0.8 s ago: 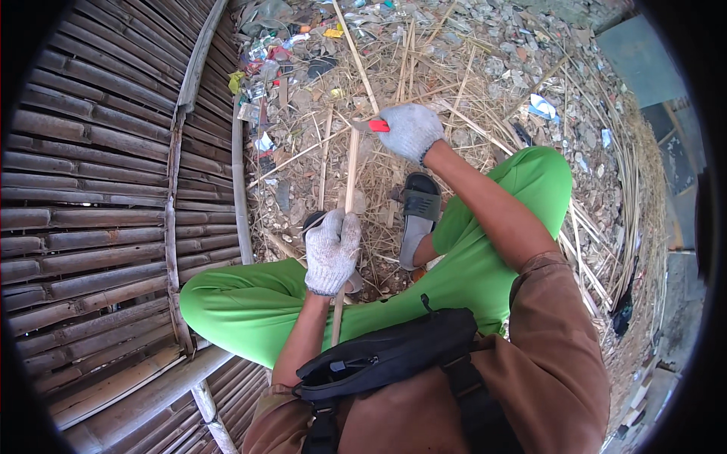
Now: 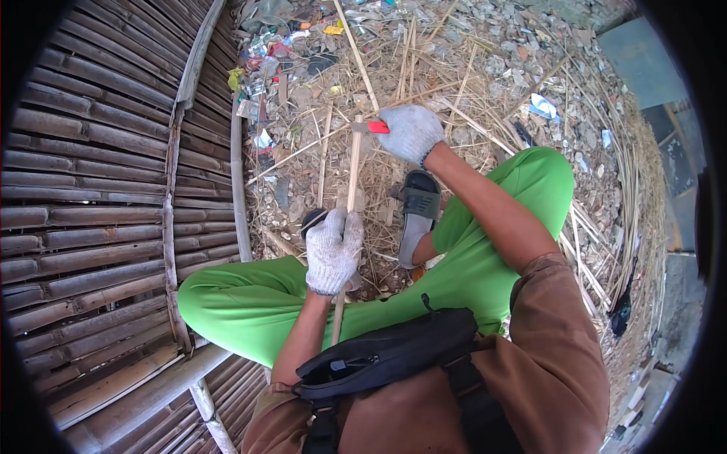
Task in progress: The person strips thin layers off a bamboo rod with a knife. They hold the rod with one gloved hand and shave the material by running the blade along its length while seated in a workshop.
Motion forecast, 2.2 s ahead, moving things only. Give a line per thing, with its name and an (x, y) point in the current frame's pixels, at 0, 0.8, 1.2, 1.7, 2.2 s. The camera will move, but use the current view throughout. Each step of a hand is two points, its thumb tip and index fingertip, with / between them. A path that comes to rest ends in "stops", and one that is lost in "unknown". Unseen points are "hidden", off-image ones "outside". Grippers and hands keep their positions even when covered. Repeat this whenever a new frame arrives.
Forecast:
red-handled knife: (377, 127) (378, 124) (388, 119) (384, 113) (367, 151)
right hand: (379, 129)/(388, 127) (379, 132)/(388, 129) (386, 122)/(395, 123) (389, 116)/(399, 117) (369, 153)/(375, 148)

